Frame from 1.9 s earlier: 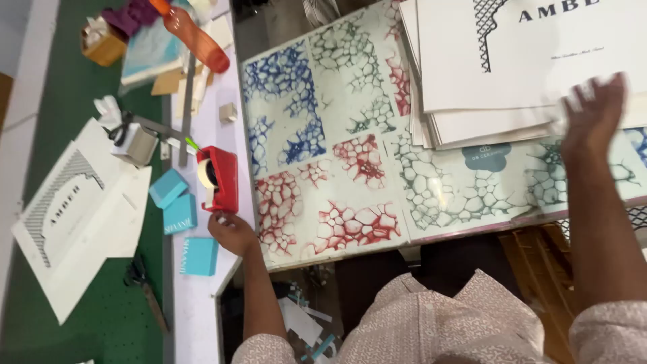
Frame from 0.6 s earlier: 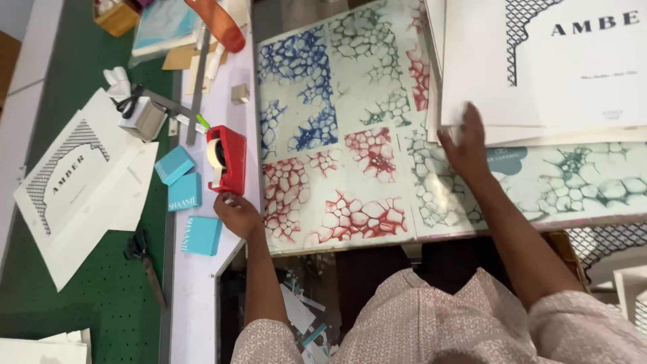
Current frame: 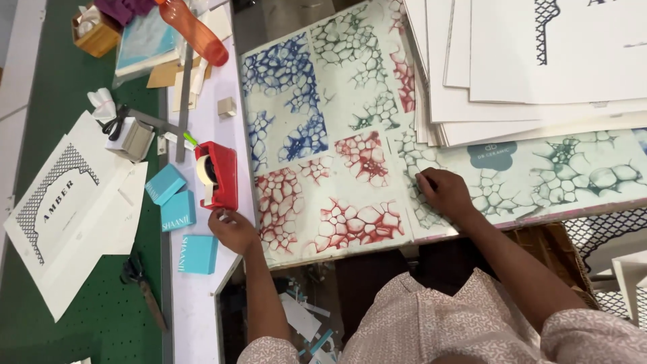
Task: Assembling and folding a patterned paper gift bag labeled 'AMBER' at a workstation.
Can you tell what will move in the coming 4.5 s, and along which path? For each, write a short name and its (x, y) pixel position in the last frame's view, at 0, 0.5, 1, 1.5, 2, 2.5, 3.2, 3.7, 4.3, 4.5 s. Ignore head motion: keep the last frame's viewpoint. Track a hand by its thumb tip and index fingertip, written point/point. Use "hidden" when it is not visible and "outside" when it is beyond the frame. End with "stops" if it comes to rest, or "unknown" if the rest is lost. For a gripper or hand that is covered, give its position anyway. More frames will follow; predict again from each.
small white scrap of tape backing paper: (224, 216) (225, 216) (224, 222) (228, 221) (231, 211) (231, 216) (232, 218) (230, 223) (384, 209) (382, 206)
left hand: (227, 211)/(220, 210) (228, 212)/(220, 210) (226, 215)/(220, 214) (233, 214)/(223, 214) (234, 204)/(225, 203) (236, 211)/(228, 210) (237, 215)/(229, 213) (233, 216)/(226, 215) (386, 208)/(387, 202) (383, 207)/(376, 197)
right hand: (418, 178)/(420, 178) (418, 176)/(426, 181) (255, 306)/outside (232, 339)/outside (224, 363)/outside (355, 225)/(361, 225) (400, 207)/(405, 203) (408, 192)/(410, 204) (391, 206)/(391, 197) (391, 206)/(393, 199)

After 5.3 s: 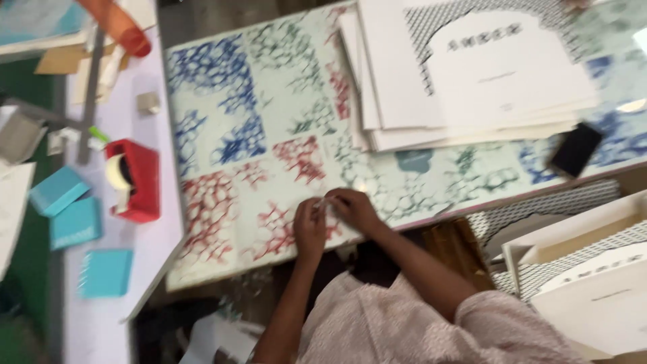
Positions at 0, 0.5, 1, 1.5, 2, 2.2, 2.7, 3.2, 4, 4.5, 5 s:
left hand: (324, 205)/(322, 200) (315, 203)/(314, 199) (316, 202)/(313, 196) (319, 206)/(317, 201) (317, 204)/(312, 194) (319, 205)/(318, 200) (318, 204)/(317, 199) (319, 204)/(318, 200) (320, 204)/(318, 201) (322, 203)/(316, 193) (322, 202)/(312, 189)
right hand: (331, 200)/(329, 195) (329, 194)/(333, 170) (325, 201)/(321, 186) (329, 201)/(325, 193) (330, 200)/(328, 196) (330, 200)/(327, 193) (331, 200)/(328, 195) (329, 199)/(327, 195) (329, 199)/(326, 187) (330, 196)/(328, 192) (384, 125)/(409, 97)

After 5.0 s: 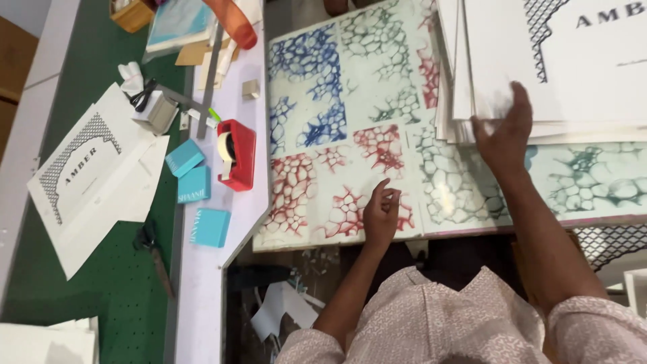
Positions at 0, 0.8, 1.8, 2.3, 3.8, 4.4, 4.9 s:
small white scrap of tape backing paper: (388, 199) (391, 196) (402, 195) (403, 196) (403, 197) (392, 203) (392, 200)
left hand: (399, 194)/(389, 180) (399, 193)/(389, 179) (397, 195)/(396, 188) stops
right hand: (478, 117)/(514, 87) (453, 130)/(476, 109) (408, 192)/(406, 185) (408, 192)/(407, 188) (409, 190)/(408, 187) (592, 192)/(594, 182) unknown

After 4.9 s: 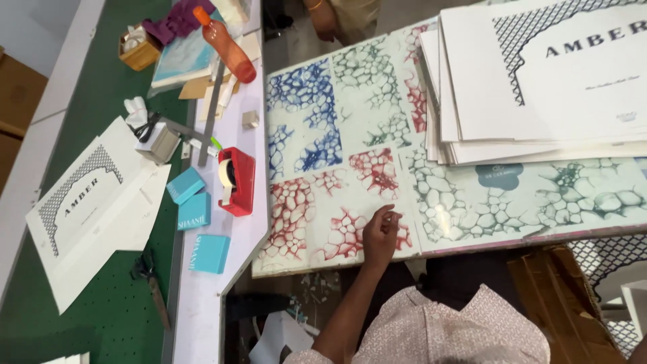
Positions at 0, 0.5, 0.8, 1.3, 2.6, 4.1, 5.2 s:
small white scrap of tape backing paper: (389, 217) (390, 219) (393, 220) (398, 213) (416, 225) (410, 232) (405, 231)
left hand: (397, 217)/(393, 206) (397, 217)/(395, 209) (399, 217)/(397, 209) (397, 217)/(396, 208) (409, 226)/(410, 222) (403, 228)/(403, 224) (400, 228)/(400, 225)

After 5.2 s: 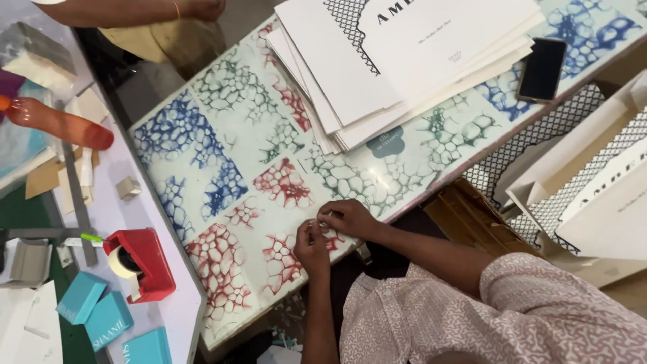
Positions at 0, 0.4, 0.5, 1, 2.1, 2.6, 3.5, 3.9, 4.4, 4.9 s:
small white scrap of tape backing paper: (320, 224) (322, 223) (321, 221) (315, 224) (310, 221) (311, 221) (306, 223) stops
left hand: (315, 223)/(315, 220) (318, 223)/(318, 223) (317, 223)/(318, 221) (307, 224)/(305, 218) (305, 224)/(303, 220) (304, 223)/(303, 219) (303, 226)/(298, 220) (300, 226)/(298, 222) stops
right hand: (322, 219)/(320, 215) (323, 217)/(323, 216) (322, 216)/(323, 214) (317, 217)/(317, 213) (316, 216)/(312, 212) (315, 215)/(314, 212) (312, 218)/(312, 215) (309, 221)/(305, 214) (311, 221)/(309, 217) (312, 219)/(310, 218)

